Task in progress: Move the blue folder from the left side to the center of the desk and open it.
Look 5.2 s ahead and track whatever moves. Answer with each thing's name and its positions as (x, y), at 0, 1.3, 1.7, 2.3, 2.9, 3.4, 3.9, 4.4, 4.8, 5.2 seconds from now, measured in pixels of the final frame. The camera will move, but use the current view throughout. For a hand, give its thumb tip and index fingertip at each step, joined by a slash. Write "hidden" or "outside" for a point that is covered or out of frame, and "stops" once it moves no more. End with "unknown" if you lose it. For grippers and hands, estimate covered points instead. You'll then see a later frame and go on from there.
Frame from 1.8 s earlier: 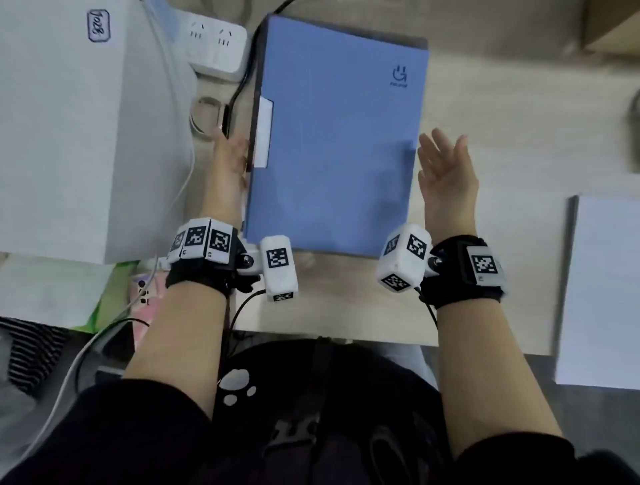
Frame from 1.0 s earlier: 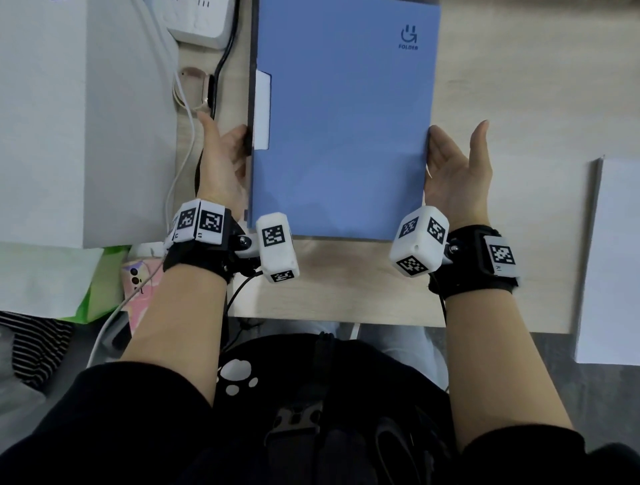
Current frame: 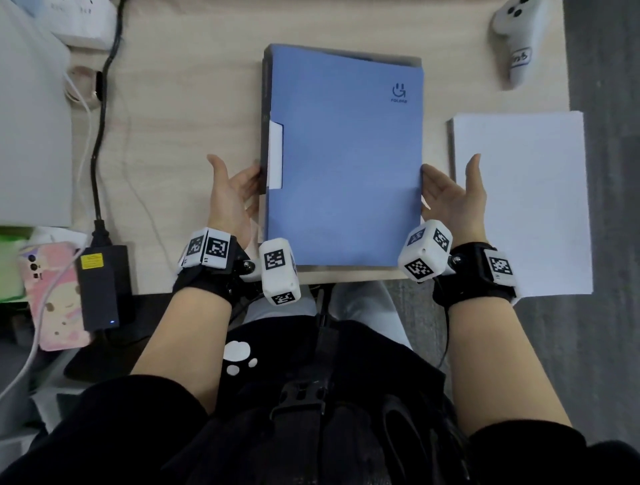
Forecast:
blue folder: (345, 160) (380, 193) (376, 196) (375, 210) (380, 187) (395, 180) (389, 183) (395, 161) (391, 165) (404, 198)
white label strip: (275, 155) (317, 200) (312, 210) (314, 227) (311, 202) (304, 218) (299, 220) (273, 200) (255, 187) (322, 242)
left hand: (211, 156)/(267, 166) (270, 169)/(304, 177) (284, 177)/(303, 179) (326, 220)/(329, 213) (308, 206)/(307, 181) (304, 209)/(285, 170) (297, 208)/(285, 172) (236, 181)/(246, 167) (201, 152)/(217, 163) (323, 217)/(338, 211)
right hand: (470, 154)/(416, 167) (468, 159)/(437, 171) (446, 179)/(424, 182) (430, 206)/(430, 202) (443, 202)/(469, 183) (474, 218)/(491, 192) (470, 219)/(482, 186) (471, 212)/(484, 182) (464, 218)/(476, 186) (477, 228)/(488, 195)

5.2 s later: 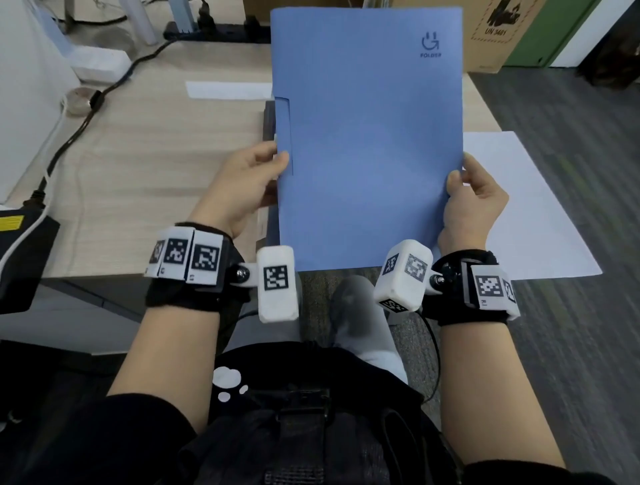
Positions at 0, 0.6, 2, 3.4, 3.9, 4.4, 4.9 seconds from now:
blue folder: (368, 140) (387, 158) (331, 178) (309, 166) (312, 168) (312, 168) (317, 162)
left hand: (286, 153)/(302, 146) (308, 154)/(320, 145) (225, 116)/(284, 140) (207, 194)/(176, 163) (288, 195)/(278, 163) (294, 199)/(285, 165) (322, 188)/(316, 161)
right hand: (449, 180)/(450, 154) (460, 183)/(465, 174) (290, 138)/(289, 96) (293, 182)/(324, 150) (303, 185)/(331, 142) (299, 191)/(308, 162) (330, 173)/(334, 151)

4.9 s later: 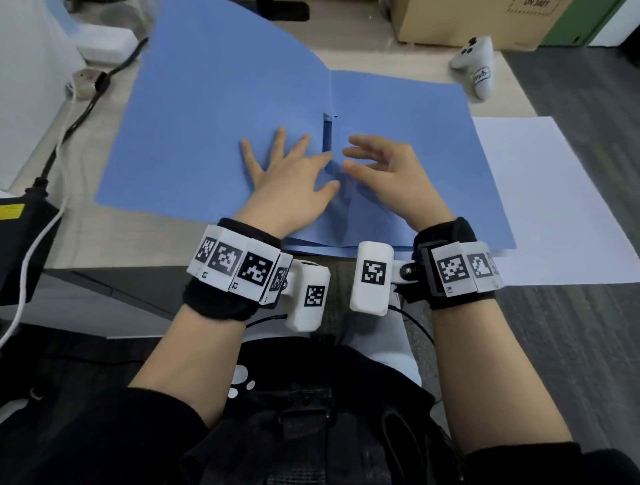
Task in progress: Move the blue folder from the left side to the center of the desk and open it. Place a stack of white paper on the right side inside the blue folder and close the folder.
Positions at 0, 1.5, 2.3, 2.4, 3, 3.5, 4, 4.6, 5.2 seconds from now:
blue folder: (332, 150) (309, 149) stops
stack of white paper sheets: (548, 198) (543, 196) (543, 184) (543, 184) (547, 181) (549, 183) (559, 177) (552, 167) outside
left hand: (336, 179)/(331, 149) (521, 204)/(521, 208) (541, 182)/(549, 192) (540, 182)/(549, 191) (532, 190)/(540, 170) (542, 180)/(543, 181) (540, 185)/(543, 186) (550, 164)/(536, 183) (447, 160)/(446, 155)
right hand: (346, 162)/(351, 138) (566, 216)/(607, 211) (541, 194)/(560, 182) (541, 194)/(560, 181) (569, 187)/(562, 181) (578, 187)/(566, 183) (603, 192)/(593, 171) (589, 224)/(582, 181) outside

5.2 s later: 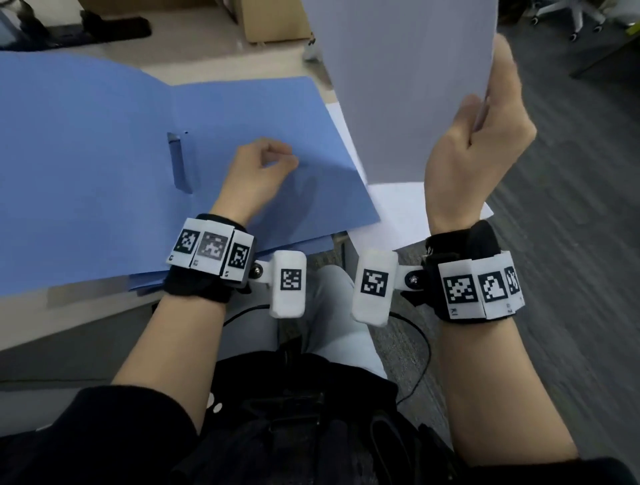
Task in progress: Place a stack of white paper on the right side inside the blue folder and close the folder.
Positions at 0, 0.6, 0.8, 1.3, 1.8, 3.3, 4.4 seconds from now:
stack of white paper sheets: (410, 75) (291, 65) (293, 73) (263, 84) (256, 136) (250, 170) (261, 175)
left hand: (295, 154)/(296, 149) (206, 113)/(210, 96) (217, 122)/(226, 103) (207, 141)/(213, 125) (159, 183)/(181, 151) (195, 214)/(207, 179) outside
right hand: (471, 122)/(486, 35) (358, 118)/(363, 107) (334, 127)/(342, 122) (324, 137)/(327, 146) (316, 167)/(320, 169) (288, 182)/(298, 153) (142, 227)/(190, 219)

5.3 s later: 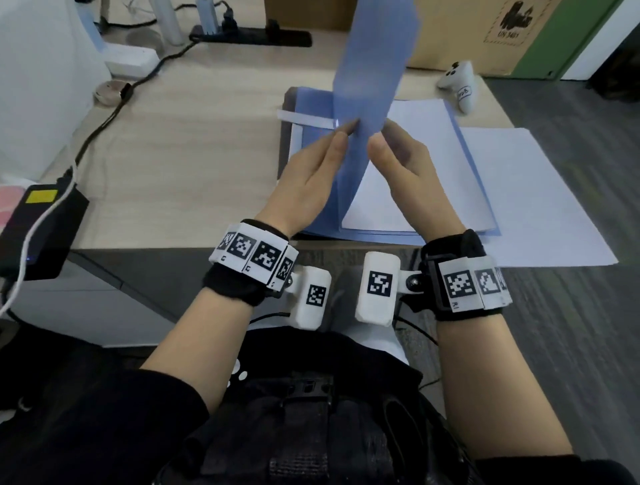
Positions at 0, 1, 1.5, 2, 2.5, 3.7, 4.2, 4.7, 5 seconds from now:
blue folder: (365, 135) (422, 158) (415, 153) (414, 143) (406, 137) (392, 136) (385, 130) (378, 122) (372, 122)
white label strip: (307, 120) (307, 120) (307, 120) (307, 120) (307, 120) (289, 125) (295, 138) (296, 137) (291, 138)
left hand: (340, 134)/(354, 121) (372, 177)/(372, 171) (365, 172)/(365, 163) (348, 167)/(353, 137) (325, 154)/(323, 131) (281, 115)/(291, 124) (290, 132)/(300, 129) (288, 134)/(294, 132) (284, 122)/(301, 120)
right hand: (365, 132)/(354, 121) (505, 193)/(517, 174) (453, 166)/(464, 164) (453, 157)/(470, 149) (446, 146)/(460, 147) (440, 142)/(454, 141) (433, 139)/(444, 140) (427, 135)/(438, 135) (422, 129)/(433, 128)

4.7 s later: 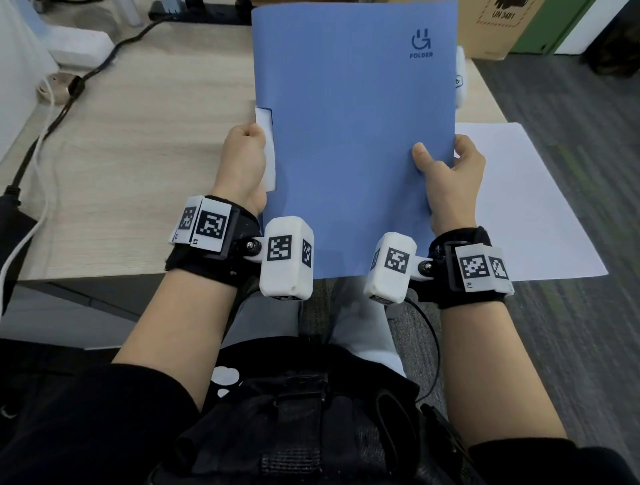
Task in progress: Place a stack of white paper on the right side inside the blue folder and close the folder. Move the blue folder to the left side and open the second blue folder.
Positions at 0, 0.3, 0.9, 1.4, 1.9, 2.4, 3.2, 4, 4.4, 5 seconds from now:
blue folder: (356, 138) (351, 137) (289, 148) (220, 138) (179, 98) (177, 82) (176, 85) (177, 92) stops
blue folder: (372, 138) (372, 138) (372, 138) (372, 138) (372, 138) (372, 138) (372, 138) (372, 138) (339, 167) (341, 171)
white label strip: (267, 148) (261, 148) (201, 145) (127, 124) (75, 79) (90, 65) (99, 65) (112, 84) stops
left hand: (258, 141)/(264, 141) (253, 128)/(273, 125) (203, 158)/(220, 152) (135, 161)/(154, 140) (90, 126)/(115, 98) (98, 103)/(118, 79) (115, 100)/(112, 77) (233, 130)/(246, 115) (278, 163)/(277, 153) (280, 168)/(289, 150)
right hand: (413, 144)/(424, 144) (406, 138)/(419, 135) (359, 142)/(360, 137) (293, 131)/(291, 108) (247, 97)/(235, 70) (239, 80)/(234, 71) (212, 82)/(220, 76) (266, 103)/(267, 98) (330, 145)/(331, 135) (355, 180)/(360, 164)

